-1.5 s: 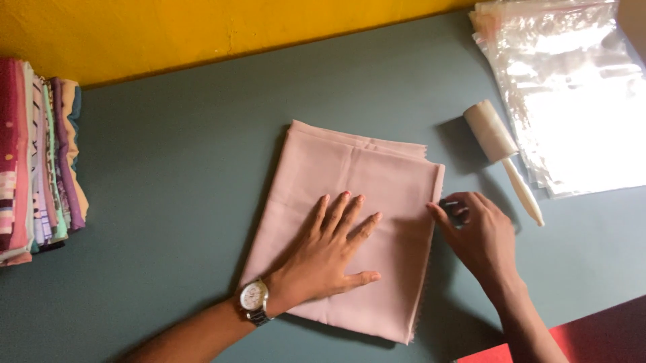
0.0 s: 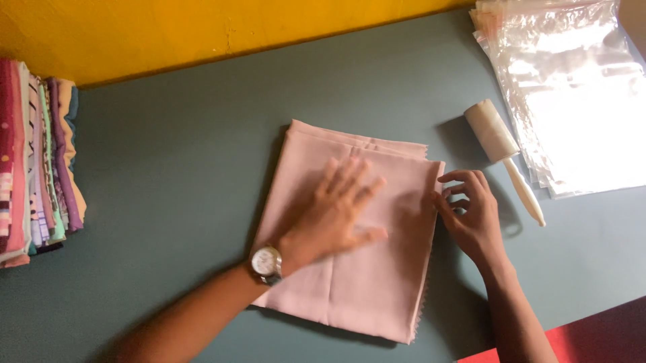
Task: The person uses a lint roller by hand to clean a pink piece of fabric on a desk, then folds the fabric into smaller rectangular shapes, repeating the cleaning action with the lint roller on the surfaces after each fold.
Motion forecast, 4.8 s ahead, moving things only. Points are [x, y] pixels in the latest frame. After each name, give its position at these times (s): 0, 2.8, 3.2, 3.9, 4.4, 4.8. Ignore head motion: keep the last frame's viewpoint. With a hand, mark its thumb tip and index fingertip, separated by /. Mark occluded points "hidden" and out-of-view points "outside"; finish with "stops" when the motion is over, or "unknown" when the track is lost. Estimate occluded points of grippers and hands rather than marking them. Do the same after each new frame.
left hand: [386, 235]/[383, 180] [396, 222]/[395, 165] [337, 161]/[316, 133] [285, 159]/[280, 141] [287, 164]/[281, 148] [294, 162]/[287, 148]
right hand: [434, 196]/[442, 181] [577, 224]/[593, 179] [419, 206]/[448, 205] [420, 203]/[439, 188] [436, 207]/[453, 191] [426, 210]/[441, 198]

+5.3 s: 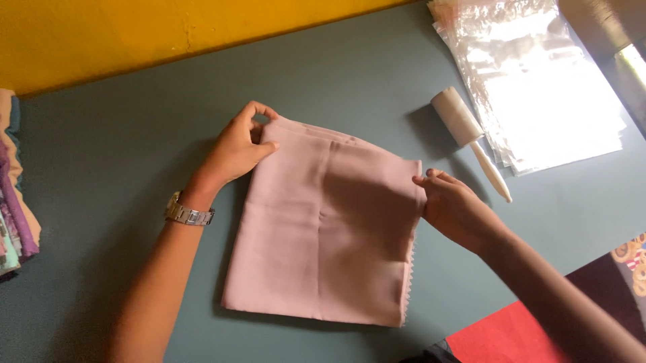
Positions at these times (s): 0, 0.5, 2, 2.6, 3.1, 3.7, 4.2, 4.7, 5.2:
pink fabric: [324, 225] [323, 225] [317, 221] [316, 222] [313, 224] [314, 227] [317, 223] [320, 224] [311, 212]
left hand: [270, 150]/[272, 120] [267, 144]/[274, 124] [261, 170]/[264, 155] [261, 176]/[266, 148] [254, 175]/[260, 157] [249, 147]/[253, 152] [257, 151]/[257, 129] [312, 195]/[298, 142] [286, 222]/[241, 172]
right hand: [419, 179]/[428, 178] [405, 197]/[409, 189] [383, 189]/[381, 177] [377, 192]/[383, 171] [381, 192]/[382, 177] [392, 180]/[388, 187] [403, 170]/[407, 143] [342, 222]/[368, 159] [322, 202]/[330, 141]

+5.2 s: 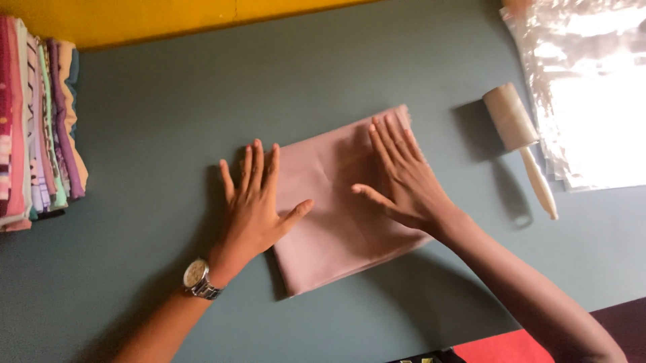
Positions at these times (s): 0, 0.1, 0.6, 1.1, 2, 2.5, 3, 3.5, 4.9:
pink fabric: [340, 200] [340, 199] [358, 194] [367, 191] [379, 192] stops
white lint roller: [521, 143] [521, 143] [521, 143] [521, 143] [475, 141] [409, 173] [399, 171] [350, 266] [436, 191]
left hand: [313, 206]/[276, 150] [310, 216]/[268, 162] [322, 241]/[313, 184] [343, 239]/[328, 185] [341, 156]/[341, 112] [359, 179]/[364, 149] [334, 160]/[343, 133] [316, 131]/[328, 130] [348, 343]/[359, 268]
right hand: [353, 191]/[371, 128] [347, 200]/[357, 129] [333, 214]/[320, 144] [384, 193]/[377, 126] [481, 171]/[484, 128] [427, 182]/[418, 151] [419, 185]/[416, 172] [387, 267]/[374, 246] [464, 209]/[453, 192]

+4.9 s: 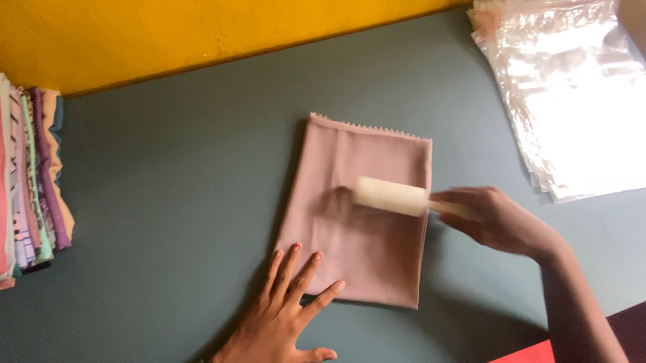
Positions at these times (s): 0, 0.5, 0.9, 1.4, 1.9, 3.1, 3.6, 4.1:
white lint roller: [415, 201] [459, 189] [428, 215] [418, 255] [420, 281] [475, 155] stops
left hand: [339, 360]/[344, 282] outside/[349, 302] [346, 361]/[346, 296] [332, 318]/[334, 305] [330, 316]/[333, 305] [284, 283]/[298, 260] [251, 274]/[291, 265] [268, 268]/[294, 261]
right hand: [443, 216]/[432, 200] [486, 214]/[481, 208] [457, 244]/[442, 227] [451, 280]/[429, 267] [455, 285]/[436, 278] unknown

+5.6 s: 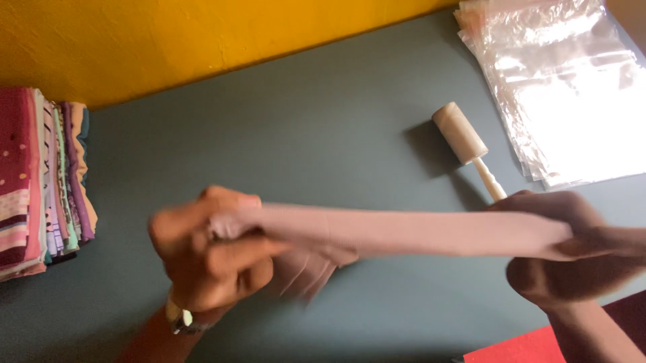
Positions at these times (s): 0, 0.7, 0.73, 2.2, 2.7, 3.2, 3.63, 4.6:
pink fabric: [378, 232] [348, 221] [349, 220] [323, 217] [317, 216] stops
white lint roller: [473, 156] [473, 156] [473, 156] [473, 156] [473, 156] [371, 198] [302, 145] [345, 242]
left hand: [274, 234]/[265, 218] [310, 188]/[290, 147] [314, 201]/[286, 155] [248, 288]/[228, 272] [279, 311]/[265, 305] [278, 261]/[269, 223] [279, 294]/[248, 201] [243, 234]/[250, 223]
right hand: [523, 246]/[534, 233] [372, 180]/[368, 155] [365, 181]/[358, 161] [239, 159]/[219, 136] [455, 169]/[471, 133] [414, 226]/[390, 180] [326, 158]/[314, 134] [376, 258]/[357, 244]

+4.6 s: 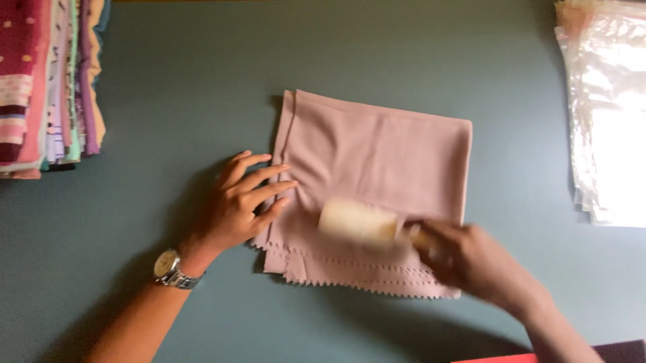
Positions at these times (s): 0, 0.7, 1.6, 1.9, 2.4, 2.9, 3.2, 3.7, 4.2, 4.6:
white lint roller: [386, 230] [500, 187] [506, 149] [442, 133] [414, 95] [359, 140] [368, 92] [366, 207] [349, 258] [360, 300]
left hand: [285, 196]/[293, 186] [335, 280]/[346, 209] [337, 271]/[342, 198] [342, 276]/[345, 199] [345, 277]/[346, 199] [345, 277]/[345, 200] [343, 279]/[342, 199] [279, 188]/[295, 173] [293, 191]/[296, 169] [289, 188]/[294, 168]
right hand: [419, 256]/[404, 237] [506, 225]/[506, 207] [518, 185]/[518, 171] [491, 158]/[484, 155] [436, 115]/[440, 109] [393, 137]/[385, 123] [395, 114]/[399, 104] [400, 231]/[390, 211] [399, 271]/[375, 253] [395, 295]/[387, 282]

